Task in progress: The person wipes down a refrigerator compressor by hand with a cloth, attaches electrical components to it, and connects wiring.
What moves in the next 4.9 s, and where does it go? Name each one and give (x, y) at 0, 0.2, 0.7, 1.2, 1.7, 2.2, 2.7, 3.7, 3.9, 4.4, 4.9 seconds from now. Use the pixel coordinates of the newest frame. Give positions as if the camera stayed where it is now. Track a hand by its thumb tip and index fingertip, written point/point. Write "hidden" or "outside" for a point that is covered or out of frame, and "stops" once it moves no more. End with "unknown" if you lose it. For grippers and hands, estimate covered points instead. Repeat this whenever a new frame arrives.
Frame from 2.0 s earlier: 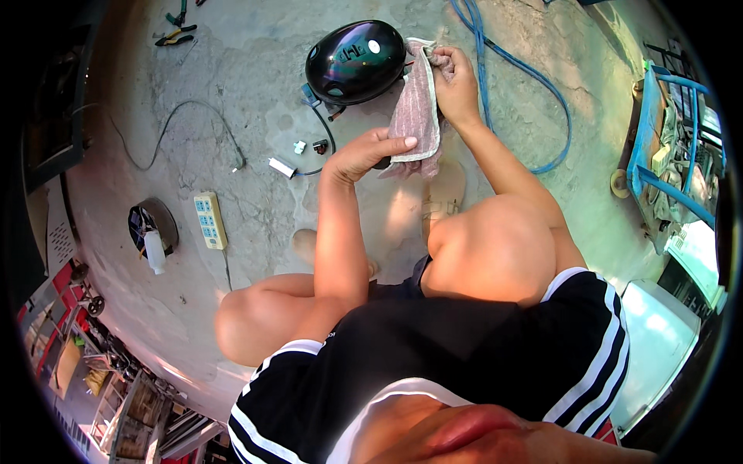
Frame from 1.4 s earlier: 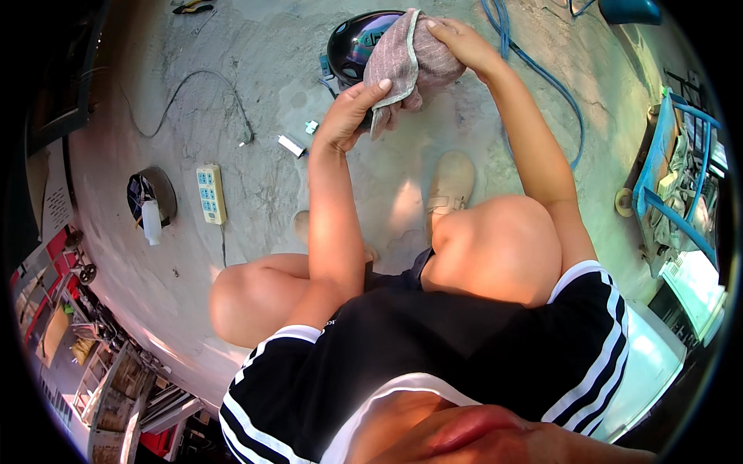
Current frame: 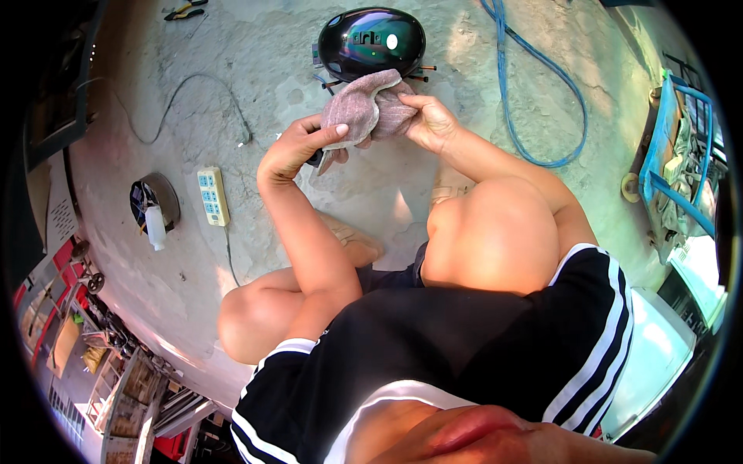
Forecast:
pink striped cloth: (369, 108) (408, 101) (390, 121) (488, 118) (521, 70) (534, 56) (533, 58) (575, 34) (569, 14) (529, 29) (465, 80)
bunch of black rubber grommets: (316, 157) (348, 152) (339, 155) (437, 143) (381, 85) (393, 90) (405, 100) (430, 122) (367, 77) (305, 41) (431, 144)
left hand: (348, 127)/(350, 133) (389, 129)/(385, 134) (380, 134)/(383, 132) (465, 101)/(480, 111) (350, 65)/(367, 42) (377, 60)/(404, 60) (559, 266)/(556, 242) (438, 85)/(440, 108) (365, 27)/(368, 63) (338, 30)/(330, 36) (461, 169)/(454, 163)
right hand: (399, 93)/(385, 83) (445, 82)/(442, 62) (407, 105)/(394, 95) (455, 230)/(430, 221) (463, 266)/(440, 251) (462, 233)/(440, 211) (433, 217)/(417, 190) (646, 29)/(637, 10) (650, 32)/(629, 4) (579, 10)/outside (511, 26)/(471, 21)

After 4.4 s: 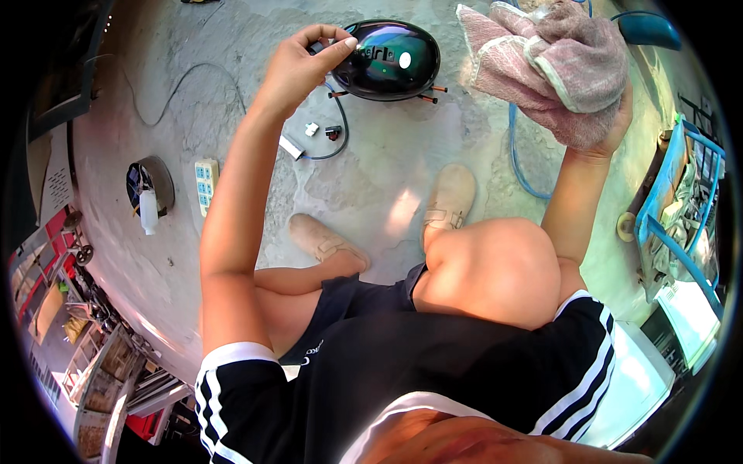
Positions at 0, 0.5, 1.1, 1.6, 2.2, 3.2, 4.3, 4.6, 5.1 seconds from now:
pink striped cloth: (551, 67) (476, 113) (393, 124) (391, 109) (394, 110) (392, 106) (393, 107) (370, 110) (396, 112)
bunch of black rubber grommets: (318, 49) (432, 173) hidden hidden hidden hidden hidden hidden hidden
left hand: (353, 42)/(345, 46) (459, 204)/(453, 194) (361, 155)/(348, 133) (334, 99)/(379, 49) (338, 94)/(390, 45) (345, 97)/(375, 39) (344, 101)/(373, 39) (344, 103)/(374, 41) (336, 104)/(378, 41)
right hand: (608, 56)/(559, 24) (534, 63)/(493, 50) (421, 87)/(421, 71) (428, 90)/(433, 75) (426, 90)/(431, 77) (430, 82)/(437, 71) (417, 86)/(425, 75) (387, 95)/(387, 88) (431, 104)/(435, 94)

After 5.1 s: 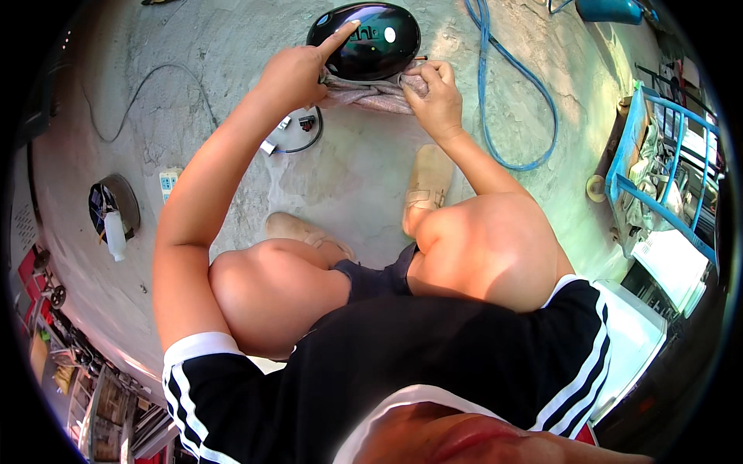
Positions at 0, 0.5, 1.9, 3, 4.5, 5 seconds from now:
pink striped cloth: (374, 94) (377, 97) (401, 35) (393, 27) (416, 19) (403, 50)
left hand: (313, 90)/(356, 24) (318, 91)/(353, 26) (386, 62)/(381, 42) (391, 63)/(388, 44) (375, 59)/(374, 19) (371, 76)/(370, 17)
right hand: (406, 84)/(411, 75) (413, 63)/(413, 48) (337, 22)/(320, 18) (318, 50)/(313, 48) outside/(365, 1) (405, 20)/(389, 36)

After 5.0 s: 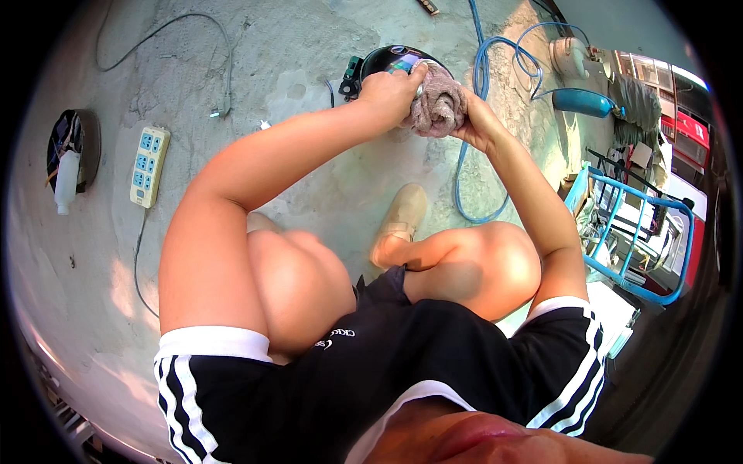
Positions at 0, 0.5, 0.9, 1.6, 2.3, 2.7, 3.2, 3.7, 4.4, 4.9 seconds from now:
pink striped cloth: (438, 102) (359, 127) (437, 150) (477, 127) (441, 119) (431, 90) (384, 62) (436, 132) (468, 188) (496, 199)
bunch of black rubber grommets: hidden (324, 114) (397, 126) (433, 39) (431, 74) (419, 92) (415, 92) (431, 69) (430, 59) (418, 27)
left hand: (403, 113)/(424, 66) (339, 127)/(355, 101) (414, 144)/(429, 110) (459, 45)/(434, 42) (448, 88)/(438, 76) (443, 114)/(433, 98) (436, 111)/(428, 98) (448, 83)/(438, 74) (448, 64)/(429, 60) (446, 34)/(419, 39)
right hand: (452, 80)/(430, 86) (378, 105)/(351, 109) (435, 120)/(397, 123) (496, 133)/(479, 119) (448, 115)/(433, 107) (432, 84)/(419, 75) (380, 58)/(369, 59) (436, 108)/(418, 114) (483, 176)/(469, 167) (522, 196)/(499, 180)

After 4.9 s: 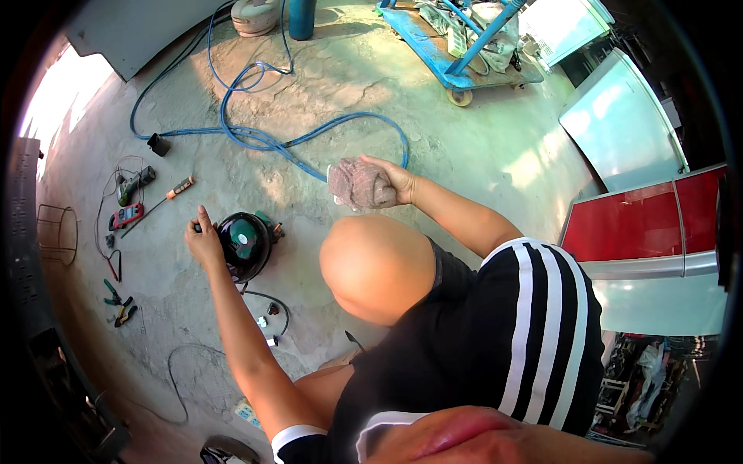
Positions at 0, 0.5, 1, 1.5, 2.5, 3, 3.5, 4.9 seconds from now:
pink striped cloth: (360, 184) (305, 155) (276, 198) (225, 187) (248, 138) (235, 136) (226, 138) (294, 227)
bunch of black rubber grommets: (196, 229) (258, 219) hidden hidden hidden hidden hidden (217, 318)
blue platform cart: (462, 44) (462, 44) (462, 44) (462, 44) (461, 50) (436, 51) (423, 48) (429, 55)
left hand: (202, 207)/(207, 224) (258, 183)/(261, 174) (257, 185)/(269, 156) (233, 164)/(228, 144) (272, 127)/(261, 107) (247, 116)/(246, 101) (255, 121)/(241, 99) (203, 300)/(212, 305)
right hand: (363, 154)/(344, 173) (305, 133)/(294, 142) (363, 153)/(348, 129) (494, 35)/(513, 44) (486, 33)/(478, 38) (446, 19)/(441, 28) (389, 0)/(394, 21) (279, 225)/(274, 218)

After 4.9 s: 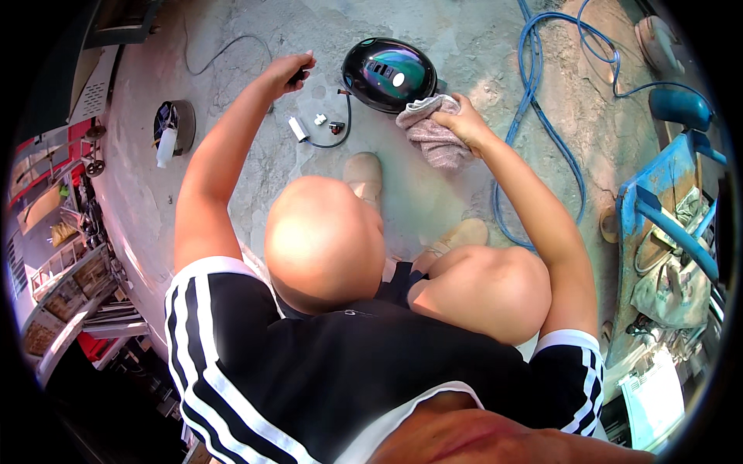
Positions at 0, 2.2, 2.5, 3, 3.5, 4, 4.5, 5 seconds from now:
pink striped cloth: (434, 130) (534, 303) (585, 335) (627, 323) (643, 315) (651, 296) (656, 322) (665, 278)
black refrigerator compressor: (389, 75) (567, 243) (615, 282) (648, 272) (655, 264) (651, 251) (659, 263) (659, 258)
bunch of black rubber grommets: (296, 77) (552, 171) (612, 220) (623, 216) (633, 213) (642, 210) (645, 217) (661, 238)
left hand: (308, 54)/(308, 66) (561, 183)/(552, 179) (617, 229)/(612, 225) (635, 226)/(635, 221) (643, 216)/(636, 217) (651, 210)/(646, 214) (660, 217)/(649, 217) (665, 255)/(664, 245)
right hand: (430, 112)/(437, 101) (534, 301)/(543, 283) (586, 333)/(591, 322) (629, 325)/(631, 312) (647, 313)/(647, 304) (662, 295)/(659, 278) (661, 330)/(665, 322) (677, 269)/(688, 262)

